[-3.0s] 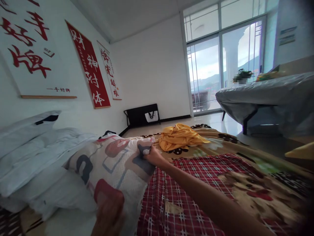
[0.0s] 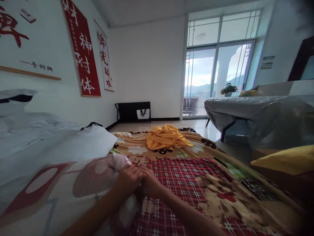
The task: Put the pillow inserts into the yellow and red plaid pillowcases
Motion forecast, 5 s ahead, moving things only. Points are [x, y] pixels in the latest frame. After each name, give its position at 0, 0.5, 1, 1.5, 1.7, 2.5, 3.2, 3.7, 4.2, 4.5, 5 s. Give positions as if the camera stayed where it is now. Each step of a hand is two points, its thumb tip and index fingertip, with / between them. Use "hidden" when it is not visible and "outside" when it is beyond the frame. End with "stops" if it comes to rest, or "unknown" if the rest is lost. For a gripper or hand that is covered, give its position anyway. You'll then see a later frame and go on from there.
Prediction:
white patterned pillow insert: [74, 193] [68, 192] [61, 175] [69, 174] [71, 172] [75, 170] [77, 173] [82, 173] [91, 173] [98, 173] [105, 180]
red plaid pillowcase: [191, 190] [191, 190] [191, 190] [191, 190] [179, 189] [182, 194] [195, 195] [193, 196] [189, 194] [191, 190] [192, 189]
left hand: [143, 175]/[139, 177] [125, 192]/[130, 167] [127, 163]/[127, 164] [130, 163]/[133, 165] [131, 166]/[133, 168] [133, 157]/[136, 157] [138, 160]/[140, 160] [145, 167]/[149, 162] unknown
right hand: [137, 186]/[134, 178] [137, 181]/[138, 185] [139, 171]/[143, 182] [153, 182]/[151, 180] [145, 188]/[146, 190] [151, 182]/[151, 187] [149, 168]/[151, 173] [148, 162]/[151, 166] [149, 163]/[150, 168] [147, 166]/[147, 171] [142, 162]/[139, 164]

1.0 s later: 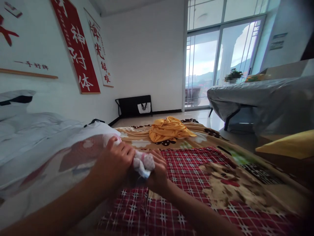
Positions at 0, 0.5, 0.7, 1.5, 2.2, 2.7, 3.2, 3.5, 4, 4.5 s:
white patterned pillow insert: [69, 170] [78, 169] [79, 168] [83, 165] [85, 168] [90, 168] [98, 168] [104, 167] [112, 173] [120, 174]
red plaid pillowcase: [194, 184] [194, 184] [185, 179] [188, 183] [201, 184] [199, 185] [195, 183] [196, 179] [198, 177] [191, 178]
left hand: [131, 157]/[131, 157] [135, 157]/[137, 158] [136, 159]/[138, 160] [137, 150]/[140, 151] [142, 153]/[144, 153] [150, 159]/[153, 155] unknown
right hand: [143, 164]/[148, 173] [158, 173]/[157, 171] [151, 179]/[152, 180] [156, 173]/[157, 177] [154, 160]/[156, 164] [152, 155]/[155, 158] [153, 155]/[154, 160] [151, 158]/[151, 163] [146, 155]/[143, 157] [148, 148]/[151, 149]

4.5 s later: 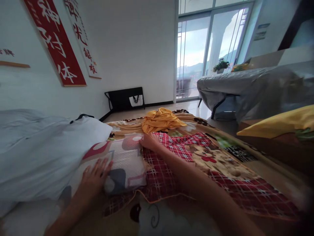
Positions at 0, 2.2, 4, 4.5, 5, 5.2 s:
white patterned pillow insert: [113, 167] [162, 182] [171, 181] [170, 176] [171, 186] [171, 183]
red plaid pillowcase: [182, 164] [145, 124] [151, 136] [152, 134] [149, 140] [148, 140]
left hand: [101, 177]/[112, 164] [129, 176]/[128, 174] [131, 164]/[133, 162] [145, 141]/[146, 144] [144, 162]/[143, 167] [143, 162]/[142, 168]
right hand: [140, 140]/[144, 140] [175, 138]/[166, 132] [168, 213]/[157, 194] [147, 166]/[154, 159] [163, 155]/[161, 153] [178, 147]/[177, 145]

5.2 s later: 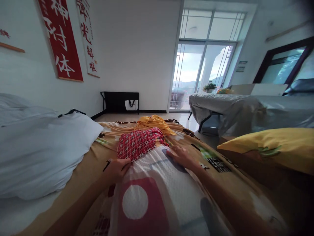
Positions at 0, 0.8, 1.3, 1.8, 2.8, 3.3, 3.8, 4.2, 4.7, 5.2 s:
white patterned pillow insert: [155, 187] [153, 189] [152, 190] [157, 179] [152, 186] [145, 192] [147, 199] [155, 186] [160, 179] [155, 182]
red plaid pillowcase: [139, 143] [140, 145] [145, 144] [146, 145] [140, 144] [134, 144] [140, 146] [143, 145] [139, 148] [137, 150]
left hand: [131, 164]/[129, 170] [169, 155]/[170, 156] [127, 157]/[128, 155] [126, 160]/[126, 162] [124, 170]/[123, 175] [159, 148]/[161, 147] [157, 165]/[161, 164] [120, 162]/[123, 160] [126, 176]/[127, 179] [124, 179]/[125, 183]

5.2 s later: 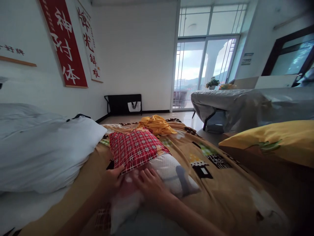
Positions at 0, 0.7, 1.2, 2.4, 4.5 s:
white patterned pillow insert: [152, 177] [141, 191] [145, 193] [158, 167] [154, 169]
left hand: [124, 174]/[125, 178] [162, 149]/[163, 149] [153, 163]/[157, 161] [117, 179]/[113, 187] [118, 170]/[121, 167]
right hand: [139, 191]/[133, 177] [155, 181]/[148, 165] [160, 170]/[158, 167] [132, 167]/[129, 165] [135, 168]/[131, 164]

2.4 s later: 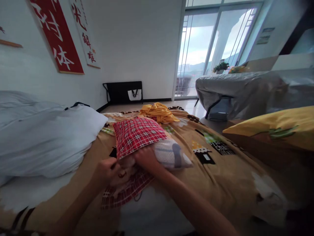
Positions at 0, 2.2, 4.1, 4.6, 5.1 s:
white patterned pillow insert: [162, 155] [158, 157] [135, 153] stops
red plaid pillowcase: [138, 136] [138, 137] [136, 140] [135, 161] [143, 165]
left hand: [120, 166]/[117, 174] [121, 157]/[124, 154] [134, 185]/[134, 180] [105, 172]/[105, 174] [112, 165]/[111, 169]
right hand: [135, 155]/[131, 153] [137, 155]/[134, 152] [155, 176]/[155, 177] [171, 163]/[171, 160] [165, 147]/[166, 150]

